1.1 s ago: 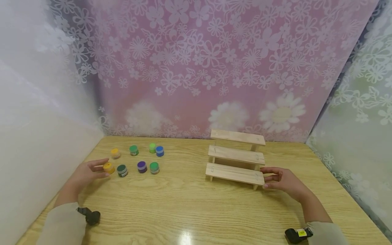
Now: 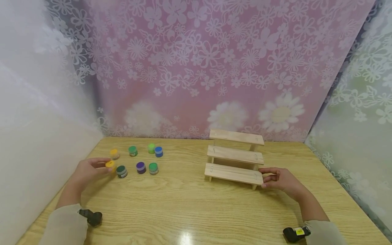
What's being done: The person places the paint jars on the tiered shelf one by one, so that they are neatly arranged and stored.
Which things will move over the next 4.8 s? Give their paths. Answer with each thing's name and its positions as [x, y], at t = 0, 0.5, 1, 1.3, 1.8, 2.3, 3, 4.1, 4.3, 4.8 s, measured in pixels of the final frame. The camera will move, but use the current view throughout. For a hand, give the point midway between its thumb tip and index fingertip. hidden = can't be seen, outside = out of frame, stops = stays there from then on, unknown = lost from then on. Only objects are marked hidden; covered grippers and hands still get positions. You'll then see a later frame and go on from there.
yellow paint jar: [111, 166] [115, 161] [127, 159] [133, 159] [142, 158] [152, 156] [174, 156] [210, 154] [215, 151] [230, 144]
left hand: [116, 164] [121, 159] [131, 157] [138, 157] [147, 157] [157, 156] [178, 155] [215, 152] [220, 150] [234, 143]

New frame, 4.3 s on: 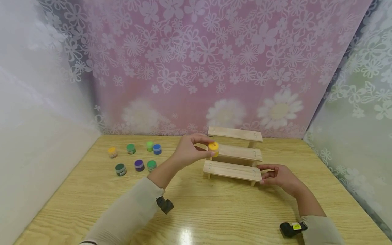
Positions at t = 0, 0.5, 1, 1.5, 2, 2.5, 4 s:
yellow paint jar: [214, 148] [228, 141] [241, 136] [249, 132] stops
left hand: [218, 148] [233, 140] [246, 135] [255, 131] [258, 131] [256, 132] [243, 142]

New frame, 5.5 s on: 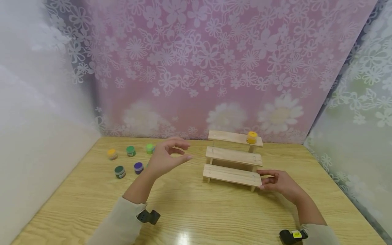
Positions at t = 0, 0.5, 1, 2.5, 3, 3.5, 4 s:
dark green paint jar: [120, 171] [120, 171] [120, 171] [120, 171] [120, 172] [123, 166] [131, 160]
left hand: [194, 152] [175, 155] [152, 155] [125, 166] [128, 169] [131, 164] [139, 158]

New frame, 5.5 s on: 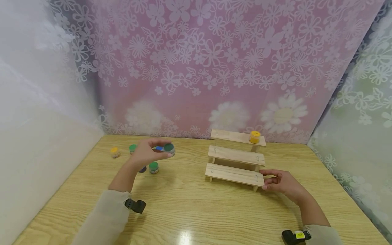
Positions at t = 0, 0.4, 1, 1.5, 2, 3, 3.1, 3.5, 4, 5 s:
dark green paint jar: [169, 149] [180, 148] [195, 145] [211, 142] [225, 136] [235, 134] stops
left hand: [176, 148] [187, 147] [202, 145] [218, 141] [231, 136] [241, 133] [241, 133] [240, 132] [238, 131] [229, 138]

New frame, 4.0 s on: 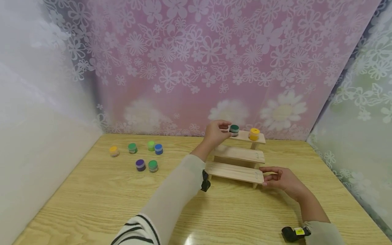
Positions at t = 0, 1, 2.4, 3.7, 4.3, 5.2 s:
left hand: [237, 129] [228, 136] [199, 149] [161, 156] [151, 157] [146, 163]

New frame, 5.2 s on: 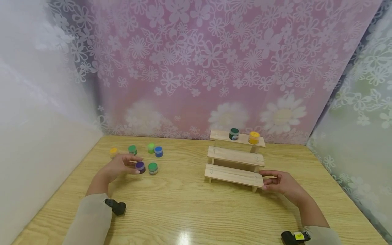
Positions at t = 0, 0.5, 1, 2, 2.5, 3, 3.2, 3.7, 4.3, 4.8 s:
purple paint jar: [140, 167] [140, 169] [139, 168] [150, 162] [160, 160] [169, 157] [174, 157] [185, 154] [195, 147] [206, 142]
left hand: [146, 165] [145, 166] [145, 167] [155, 160] [165, 159] [174, 156] [178, 155] [190, 152] [201, 145] [213, 141]

